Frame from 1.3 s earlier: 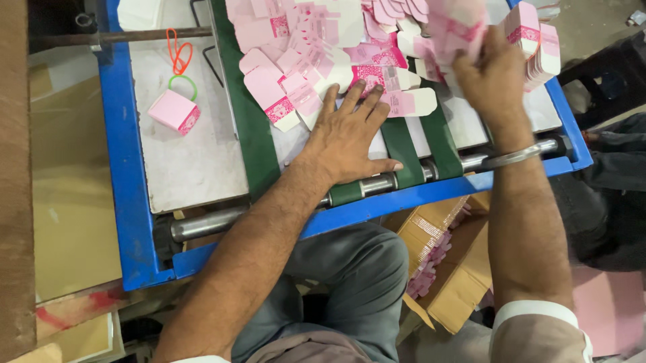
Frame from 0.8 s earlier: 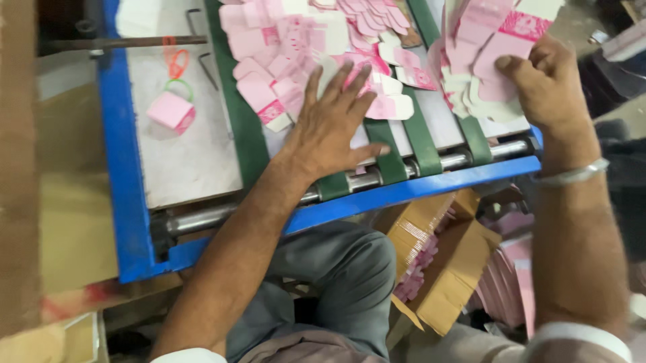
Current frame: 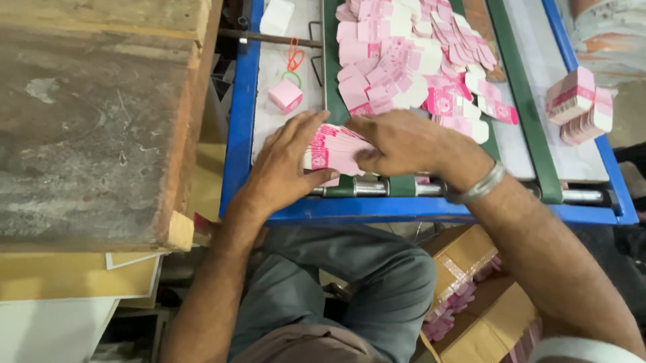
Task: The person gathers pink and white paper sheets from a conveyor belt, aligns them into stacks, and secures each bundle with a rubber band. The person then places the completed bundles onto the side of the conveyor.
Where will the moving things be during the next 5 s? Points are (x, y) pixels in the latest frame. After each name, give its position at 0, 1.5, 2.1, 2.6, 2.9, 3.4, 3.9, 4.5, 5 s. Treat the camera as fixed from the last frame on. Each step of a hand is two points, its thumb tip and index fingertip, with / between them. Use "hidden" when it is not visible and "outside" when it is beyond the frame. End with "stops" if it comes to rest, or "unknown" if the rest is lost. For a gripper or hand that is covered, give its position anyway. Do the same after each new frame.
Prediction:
stack of pink and white paper sheets: (335, 149) (365, 158) (340, 141) (343, 145) (344, 150) (343, 151) (344, 144) (344, 144) (359, 138)
left hand: (338, 176)/(325, 106) (356, 191)/(346, 134) (329, 185)/(296, 86) (326, 194)/(310, 94) (332, 188)/(315, 100) (330, 191)/(312, 103) (332, 183)/(314, 101) (338, 177)/(313, 113) (341, 177)/(321, 108)
right hand: (361, 159)/(350, 125) (381, 198)/(394, 131) (357, 170)/(373, 115) (360, 173)/(374, 120) (354, 175)/(364, 134) (368, 172)/(368, 120) (370, 139)/(373, 111) (350, 162)/(372, 116) (365, 166)/(395, 111)

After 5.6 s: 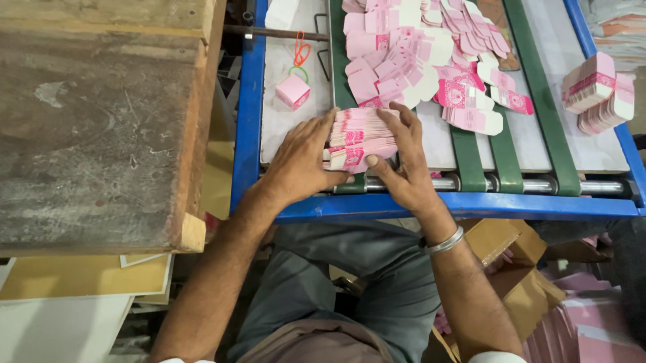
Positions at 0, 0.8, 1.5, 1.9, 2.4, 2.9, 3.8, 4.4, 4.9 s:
stack of pink and white paper sheets: (360, 139) (362, 138) (362, 134) (360, 135) (361, 142) (363, 137) (369, 157) stops
left hand: (349, 180)/(333, 105) (350, 173)/(335, 101) (359, 173)/(319, 97) (356, 175)/(325, 94) (352, 178)/(340, 119) (354, 164)/(334, 121) (340, 153)/(344, 136) (347, 159)/(343, 136) (352, 152)/(354, 128)
right hand: (365, 159)/(380, 112) (390, 137)/(394, 105) (391, 139)/(392, 105) (388, 140)/(398, 109) (388, 143)/(382, 125) (394, 141)/(388, 119) (359, 202)/(375, 188) (352, 205)/(363, 189) (353, 202)/(359, 188)

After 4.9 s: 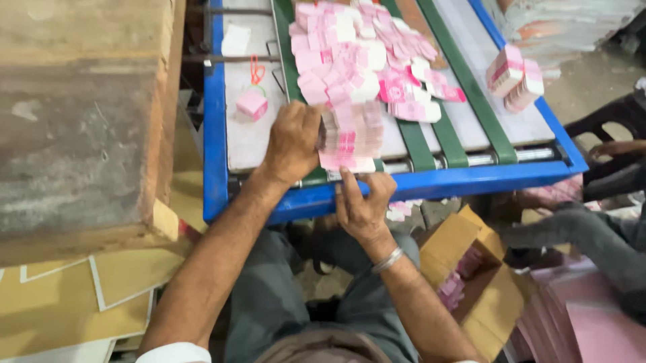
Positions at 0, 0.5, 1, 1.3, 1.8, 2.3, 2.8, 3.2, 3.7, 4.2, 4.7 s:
left hand: (330, 136)/(326, 111) (338, 142)/(331, 114) (339, 136)/(333, 108) (341, 134)/(334, 107) stops
right hand: (340, 186)/(342, 169) (341, 181)/(344, 170) (343, 177)/(346, 166) (339, 176)/(350, 168) (338, 177)/(355, 155) (339, 176)/(350, 161) (337, 174)/(351, 160) (337, 174)/(353, 151) (341, 170)/(353, 156) stops

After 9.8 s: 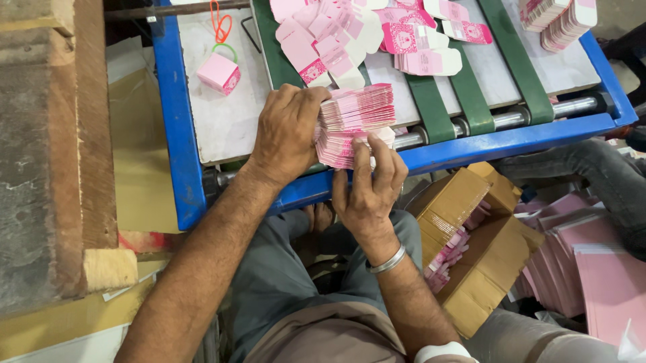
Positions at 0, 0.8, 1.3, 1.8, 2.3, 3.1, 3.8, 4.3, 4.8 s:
right hand: (344, 165)/(358, 140) (341, 165)/(361, 139) (344, 162)/(361, 129) (343, 161)/(357, 129) (345, 160)/(356, 131) (341, 159)/(361, 124) (342, 159)/(355, 129) (343, 158)/(357, 129) (339, 158)/(358, 121)

